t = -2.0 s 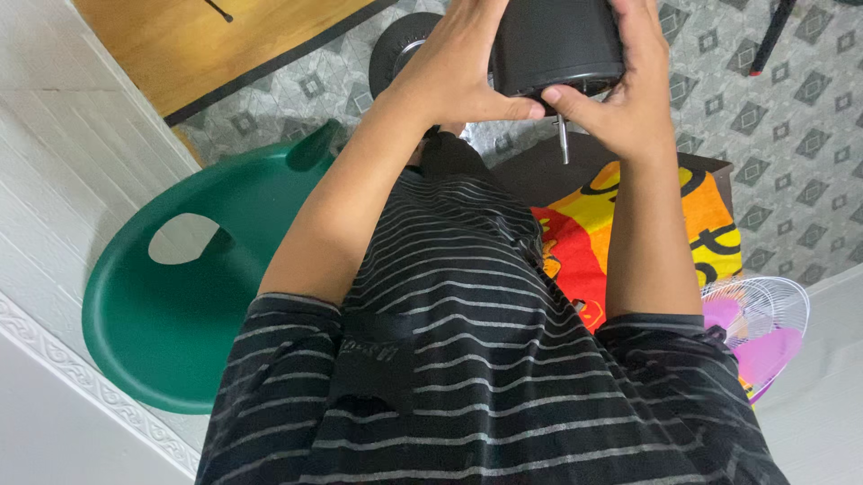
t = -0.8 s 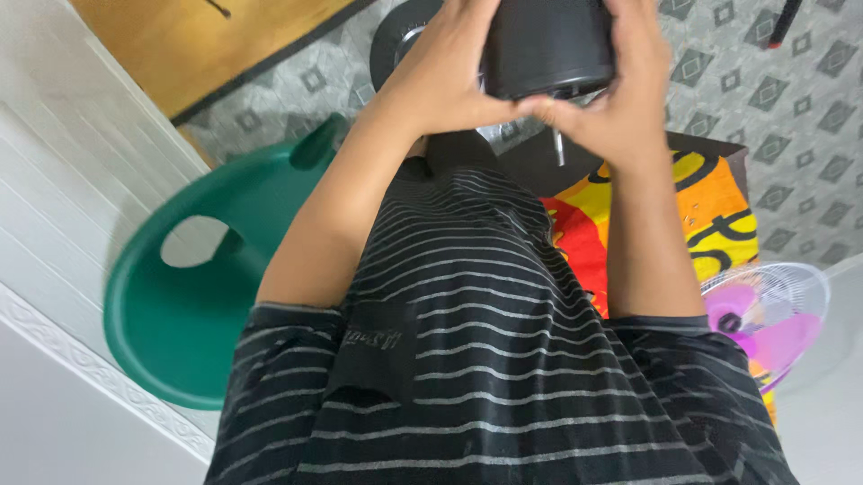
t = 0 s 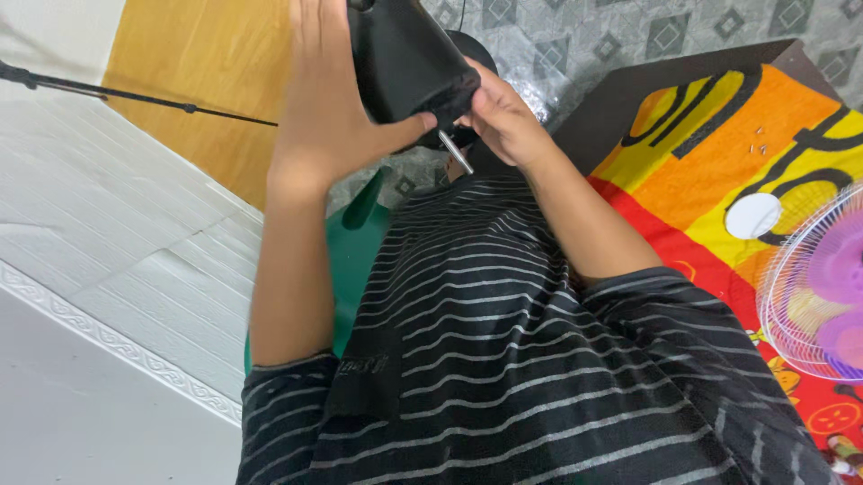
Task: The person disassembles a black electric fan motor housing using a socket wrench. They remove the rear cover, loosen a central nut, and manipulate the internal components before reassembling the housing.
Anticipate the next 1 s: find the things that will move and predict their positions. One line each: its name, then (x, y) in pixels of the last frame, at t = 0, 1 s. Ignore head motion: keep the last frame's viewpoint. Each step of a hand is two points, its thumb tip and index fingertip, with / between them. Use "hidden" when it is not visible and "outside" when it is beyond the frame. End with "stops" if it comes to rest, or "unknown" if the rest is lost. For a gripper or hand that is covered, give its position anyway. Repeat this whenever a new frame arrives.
black fan motor housing on stand: (409, 61) (342, 72)
left hand: (425, 124)/outside (340, 98)/(258, 7)
right hand: (476, 93)/(444, 52) (422, 101)/(409, 78)

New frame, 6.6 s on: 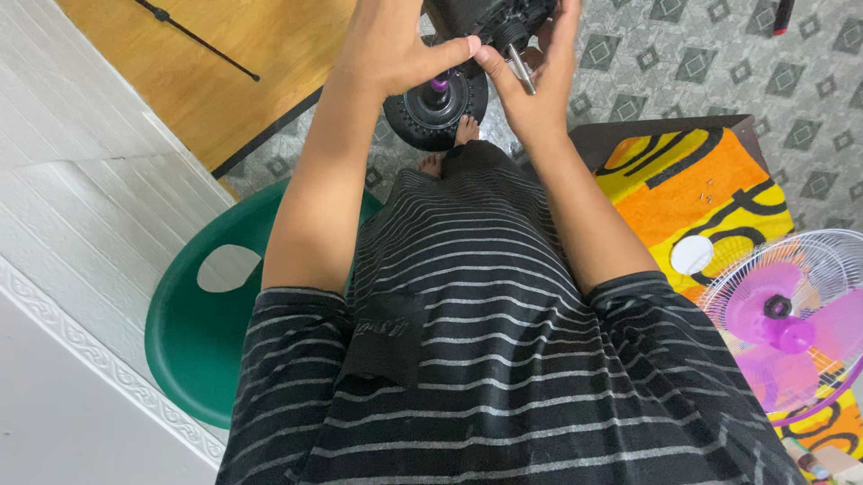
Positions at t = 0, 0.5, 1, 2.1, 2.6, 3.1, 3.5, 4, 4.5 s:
black fan motor housing on stand: (496, 13) (470, 24) (455, 20) outside outside outside (421, 4) (433, 63) outside
right hand: (476, 51)/outside (489, 90)/(537, 7) (512, 26)/(516, 3) (536, 42)/(551, 21) (544, 24)/outside (513, 9)/outside (582, 69)/(587, 44) (697, 172)/(701, 167) (712, 209)/(711, 206)

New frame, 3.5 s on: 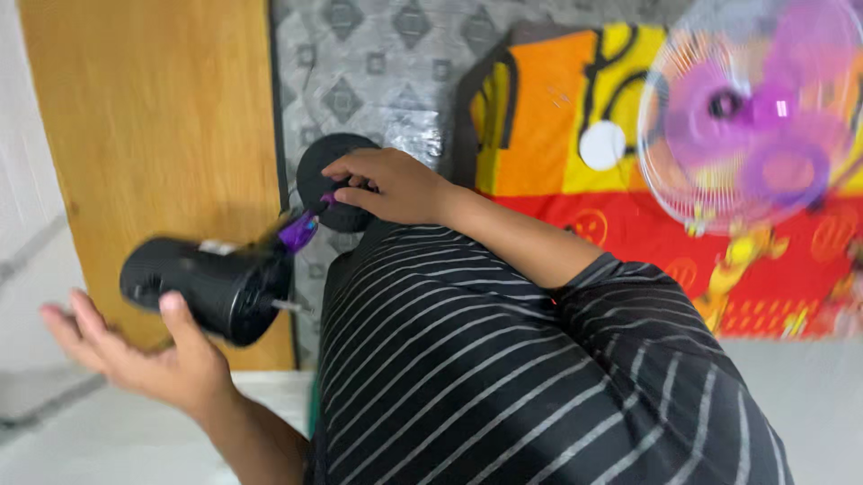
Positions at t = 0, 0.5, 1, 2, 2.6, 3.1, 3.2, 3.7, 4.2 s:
black fan motor housing on stand: (205, 287) (256, 293) (218, 256) (122, 314) (90, 324) (123, 315) (121, 307) (154, 231) (165, 213)
left hand: (178, 300)/(91, 303) (249, 250)/(214, 229) (199, 298)/(118, 277) (151, 320)/(63, 310) (105, 341)/(36, 319) (133, 356)/(60, 329) (139, 373)/(76, 341) (241, 255)/(192, 263) (202, 242)/(199, 237)
right hand: (341, 197)/(328, 173) (525, 92)/(524, 85) (570, 93)/(567, 90) (504, 146)/(503, 143) (514, 128)/(512, 123) (511, 109)/(512, 104) (513, 106)/(517, 103) (473, 101)/(497, 97) (449, 102)/(463, 97)

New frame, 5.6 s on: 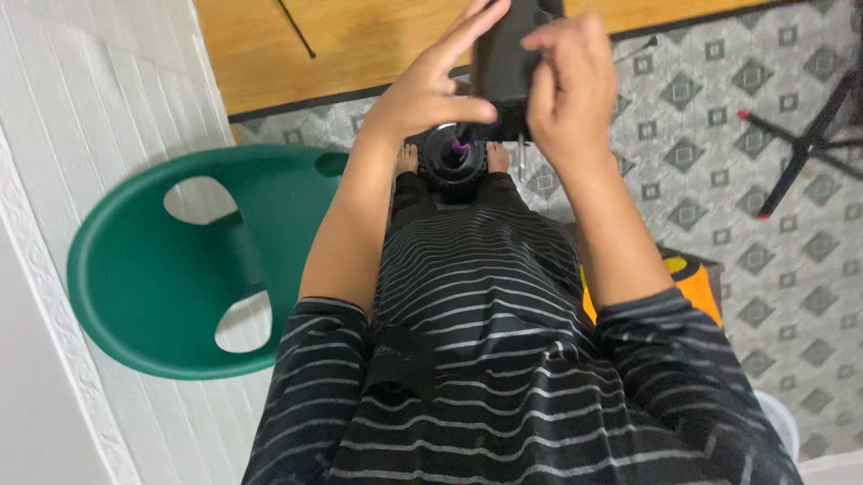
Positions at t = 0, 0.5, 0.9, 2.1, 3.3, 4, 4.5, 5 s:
black fan motor housing on stand: (515, 65) (524, 51) (538, 69) (513, 85) (502, 96) (504, 104) (511, 99) (527, 81)
left hand: (483, 104)/(485, 18) (486, 105)/(491, 72) (493, 117)/(491, 89) (474, 134)/(485, 97) (472, 147)/(479, 106) (469, 149)/(478, 110) (501, 154)/(495, 27) (539, 132)/(553, 11)
right hand: (554, 63)/(537, 45) (569, 49)/(547, 41) (633, 94)/(625, 97) (511, 118)/(507, 97) (524, 120)/(520, 116) (515, 121)/(509, 112) (521, 116)/(508, 113) (526, 122)/(520, 106)

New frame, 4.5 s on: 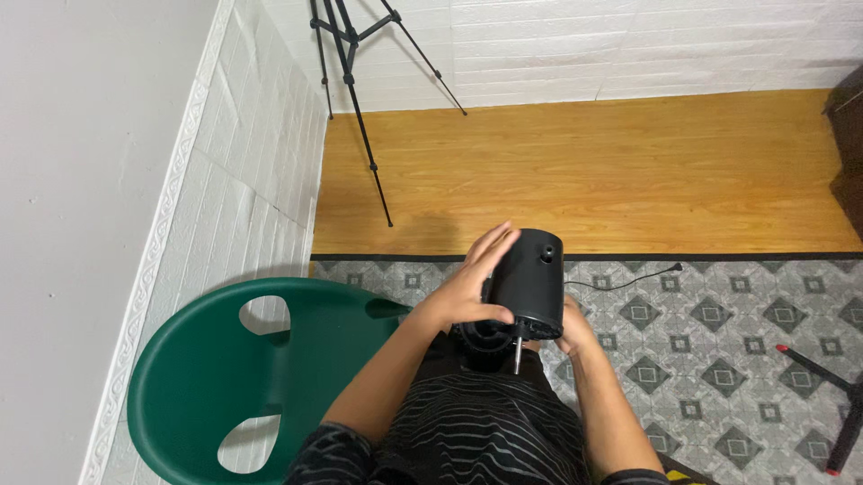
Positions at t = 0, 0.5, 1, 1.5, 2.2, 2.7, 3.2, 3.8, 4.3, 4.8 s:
black fan motor housing on stand: (526, 283) (540, 273) (541, 274) (531, 259) (533, 238) (535, 237) (531, 243) (533, 234) stops
small silver screw: hidden hidden hidden hidden hidden (580, 299) hidden hidden hidden (576, 250)
left hand: (508, 322)/(513, 236) (540, 311)/(555, 232) (536, 305)/(554, 230) (529, 253)/(533, 212) (523, 243)/(530, 199) (531, 233)/(532, 201) (499, 239)/(507, 209) (504, 230)/(506, 205) (503, 222)/(510, 205) (507, 221)/(515, 208)
right hand: (538, 298)/(528, 293) (542, 303)/(538, 290) (538, 297)/(538, 295) (542, 292)/(538, 295) (584, 322)/(574, 326) (585, 303)/(580, 300) (579, 271)/(577, 261) (580, 262)/(577, 249) (579, 256)/(581, 252) (584, 254)/(587, 255)

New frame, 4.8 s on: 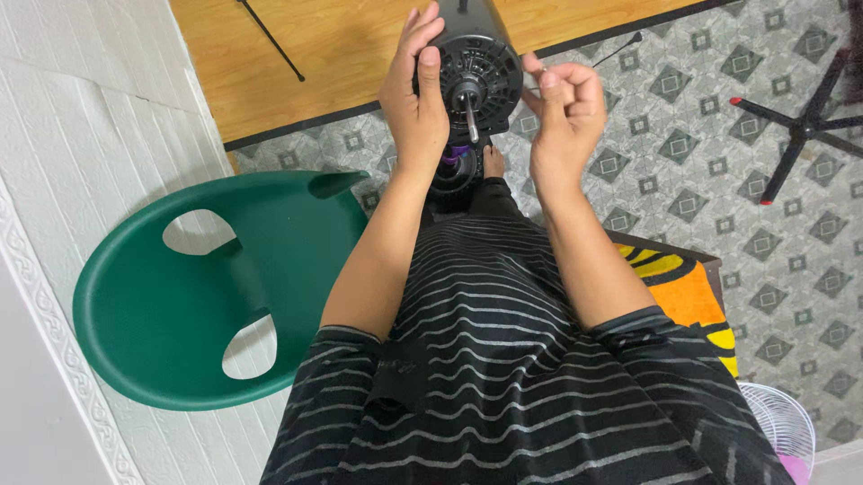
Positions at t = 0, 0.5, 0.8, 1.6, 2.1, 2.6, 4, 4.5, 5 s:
black fan motor housing on stand: (471, 57) (472, 56) (472, 55) (464, 48) stops
small silver screw: (537, 71) (521, 101) (518, 91) (487, 79) (486, 78) (486, 78) hidden hidden hidden
left hand: (434, 52)/(442, 25) (433, 47)/(441, 23) (432, 46)/(441, 22) (429, 42)/(436, 19) (427, 39)/(434, 20) (426, 42)/(431, 26) (419, 41)/(430, 19) (462, 106)/(453, 95) (477, 98)/(460, 80)
right hand: (547, 75)/(551, 76) (516, 105)/(531, 99) (510, 95)/(523, 89) (486, 83)/(497, 76) stops

